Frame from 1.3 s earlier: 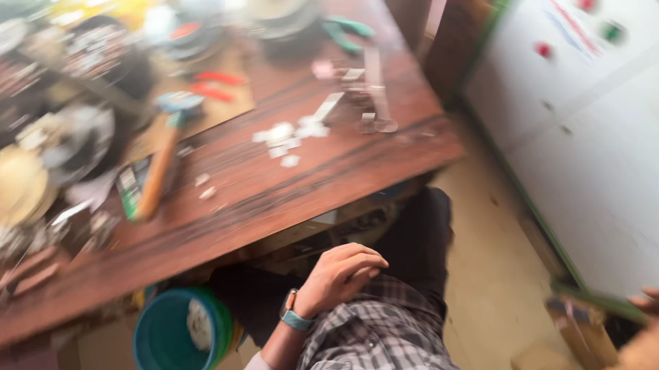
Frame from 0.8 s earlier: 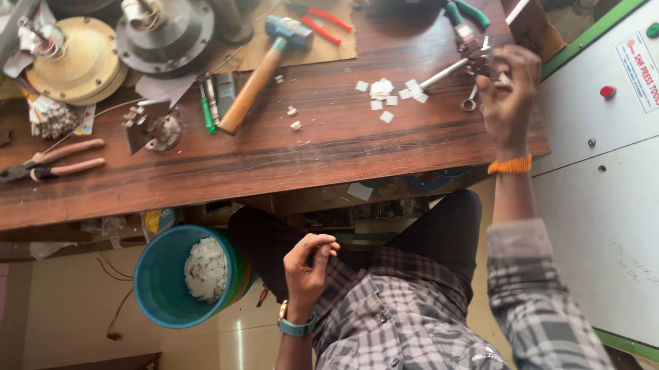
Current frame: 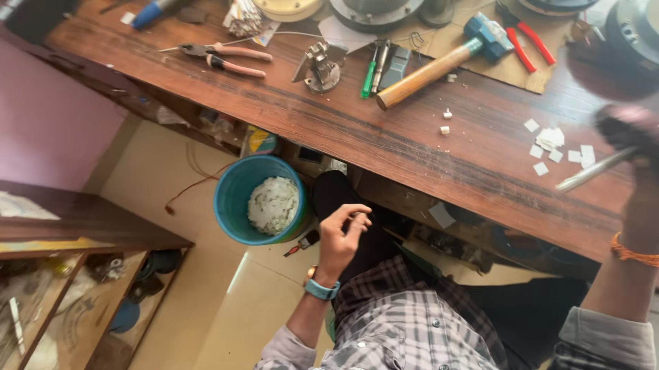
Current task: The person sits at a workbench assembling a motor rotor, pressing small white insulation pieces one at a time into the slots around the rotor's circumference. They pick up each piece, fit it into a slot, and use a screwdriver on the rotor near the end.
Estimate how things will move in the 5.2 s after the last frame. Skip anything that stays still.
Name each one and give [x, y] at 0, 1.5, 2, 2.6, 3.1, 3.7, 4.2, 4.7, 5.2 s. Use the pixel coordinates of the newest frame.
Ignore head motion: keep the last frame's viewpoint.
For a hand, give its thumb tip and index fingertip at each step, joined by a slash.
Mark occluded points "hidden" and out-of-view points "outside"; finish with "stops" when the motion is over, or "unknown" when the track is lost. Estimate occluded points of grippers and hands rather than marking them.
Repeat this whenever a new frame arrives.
motor rotor with copper windings and steel shaft: [632, 134] [469, 148] hidden hidden [540, 139] [511, 148] [530, 151] [508, 143] [513, 141]
folded white printed corrugated cardboard: hidden outside outside outside [470, 56] [496, 155] [487, 160] [500, 157] [500, 157]
left hand: [365, 211]/[370, 206] outside outside outside [400, 58]/[414, 40] [443, 146]/[466, 139] [459, 196]/[459, 130] [459, 198]/[454, 110] [488, 174]/[508, 130]
right hand: [593, 148]/[612, 130] [482, 140]/[481, 144] unknown

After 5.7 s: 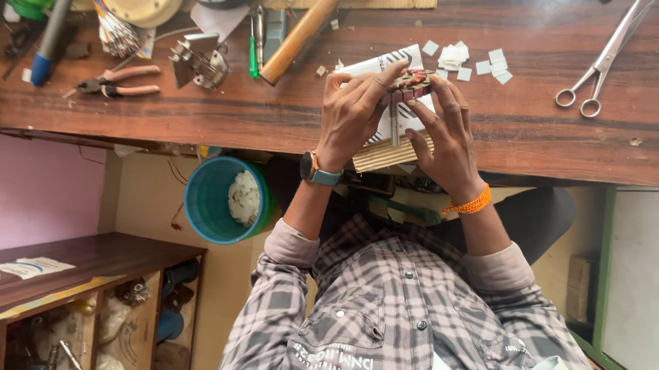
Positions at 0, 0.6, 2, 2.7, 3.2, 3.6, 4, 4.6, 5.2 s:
motor rotor with copper windings and steel shaft: [399, 88] [398, 93] [392, 96] [384, 92] stops
small white square insulation piece: [464, 74] [464, 74] [464, 74] [460, 81] [474, 134] [462, 181] [416, 184] hidden hidden
left hand: [390, 95]/[401, 62] [395, 108]/[406, 69] [386, 111]/[385, 86] [370, 116]/[346, 82] [365, 178]/[364, 172] [433, 210]/[431, 191] [414, 183]/[413, 175] [412, 186]/[415, 181] [389, 173]/[389, 169]
right hand: [408, 130]/[408, 101] [428, 119]/[408, 105] [393, 110]/[397, 88] [468, 96]/[469, 76] [464, 185]/[480, 142] [467, 184]/[471, 181] [423, 185]/[422, 174] [419, 191]/[420, 184] [398, 176]/[397, 164]

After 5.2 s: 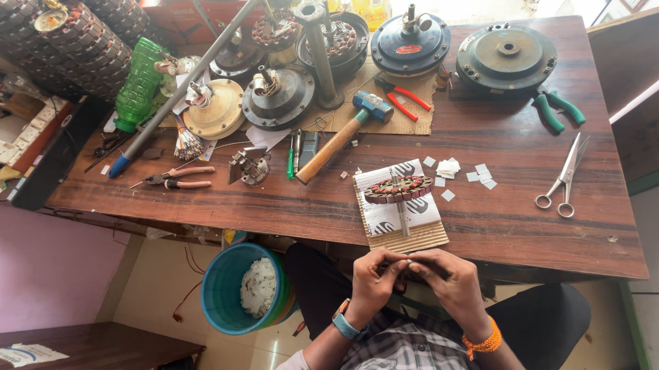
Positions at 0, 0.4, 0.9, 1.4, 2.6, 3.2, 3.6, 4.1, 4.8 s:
small white square insulation piece: hidden hidden [428, 268] [414, 271] hidden [417, 271] [423, 282] [419, 271] [412, 273]
left hand: [406, 262]/[406, 259] [410, 270]/[410, 266] [423, 270]/[424, 262] [414, 276]/[414, 267] [412, 273]/[411, 269] [417, 278]/[416, 263] [422, 285]/[422, 268] [413, 279]/[415, 268] [411, 276]/[412, 266]
right hand: [415, 265]/[413, 254] [418, 269]/[417, 265] [433, 267]/[434, 258] [418, 272]/[425, 269] [417, 270]/[422, 266] [423, 272]/[426, 269] [431, 278]/[431, 280] [425, 274]/[423, 276] [419, 273]/[414, 274]

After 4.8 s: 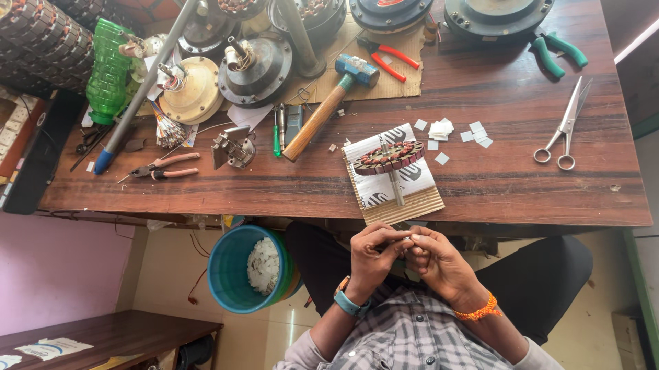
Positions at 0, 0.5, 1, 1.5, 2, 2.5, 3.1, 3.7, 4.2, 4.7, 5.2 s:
steel scissors: [564, 127] [564, 127] [565, 127] [566, 159] [578, 212] [480, 251] [472, 250] [473, 254] [557, 237] [568, 152] [568, 154]
small white square insulation piece: [409, 238] [416, 235] [434, 257] [424, 260] [429, 237] [463, 211] [464, 216] [464, 218] [451, 238] [411, 256] [412, 235]
left hand: [408, 241]/[408, 232] [413, 238]/[414, 230] [430, 254]/[432, 246] [421, 259]/[428, 254] [421, 236]/[427, 229] [455, 210]/[459, 208] [461, 214]/[462, 213] [461, 214]/[463, 216] [441, 231]/[449, 231] [405, 253]/[407, 252] [409, 235]/[410, 234]
right hand: [416, 237]/[412, 239] [423, 237]/[422, 234] [536, 168]/[554, 164] [561, 190]/[561, 181] [571, 248]/[608, 209] [464, 301]/[451, 262] [458, 307]/[450, 273] [469, 306]/[455, 279] [542, 272]/[543, 247] [554, 176]/[557, 154] [420, 239]/[416, 229]

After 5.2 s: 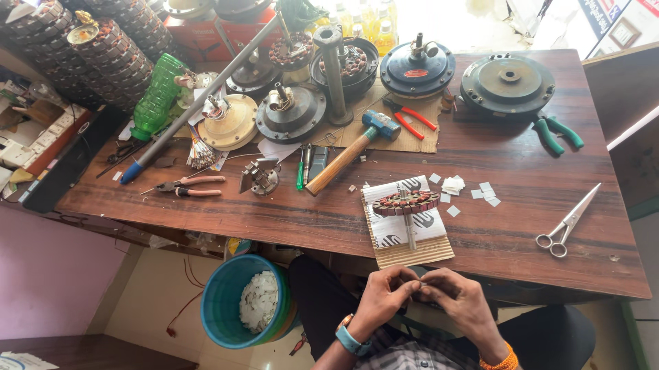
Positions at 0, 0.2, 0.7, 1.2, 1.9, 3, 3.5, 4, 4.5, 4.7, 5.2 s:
motor rotor with copper windings and steel shaft: [406, 203] [406, 203] [406, 203] [406, 203] [409, 206] [410, 215] [406, 220] [411, 211] [413, 214] [408, 215] [404, 220]
small white square insulation piece: [420, 285] [421, 287] [426, 303] [431, 308] [446, 304] [492, 278] hidden hidden hidden [415, 228] [408, 226]
left hand: [418, 284]/[418, 283] [417, 291]/[419, 283] [423, 307]/[426, 298] [427, 310]/[430, 299] [405, 234]/[406, 188] [411, 221]/[391, 171] [405, 228]/[391, 182] [412, 220]/[415, 190] [411, 223]/[415, 203] [410, 224]/[413, 203] [405, 225]/[409, 207]
right hand: [427, 290]/[423, 279] [426, 290]/[423, 283] [428, 303]/[429, 303] [435, 309]/[436, 309] [449, 305]/[444, 295] [493, 278]/[496, 268] [420, 232]/[425, 231] [422, 220]/[425, 218] [419, 231]/[422, 231] [416, 233]/[418, 233] [411, 237]/[417, 240]

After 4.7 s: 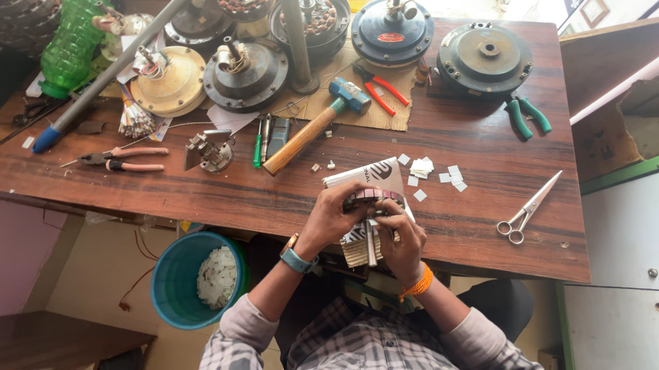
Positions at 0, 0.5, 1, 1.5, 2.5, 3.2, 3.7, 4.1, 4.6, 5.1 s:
motor rotor with copper windings and steel shaft: [372, 201] [366, 208] [366, 209] [373, 200] [384, 208] [393, 210] [396, 209] [389, 207] [389, 201] [382, 221]
small white square insulation piece: [378, 214] [370, 211] hidden hidden [391, 216] [396, 218] hidden hidden hidden hidden
left hand: [373, 211]/[377, 189] [368, 214]/[373, 193] [363, 216]/[367, 196] [369, 207]/[373, 187] [382, 219]/[381, 194] [390, 223]/[384, 204] [395, 220]/[383, 210] [388, 216]/[382, 207] [384, 213]/[382, 203] [379, 231]/[391, 208]
right hand: [378, 219]/[381, 219] [373, 223]/[379, 226] [368, 227]/[375, 228] [374, 220]/[380, 219] [397, 216]/[397, 212] [401, 222]/[399, 217] [409, 229]/[398, 216] [394, 237]/[392, 212] [400, 221]/[389, 207] [393, 228]/[398, 219]

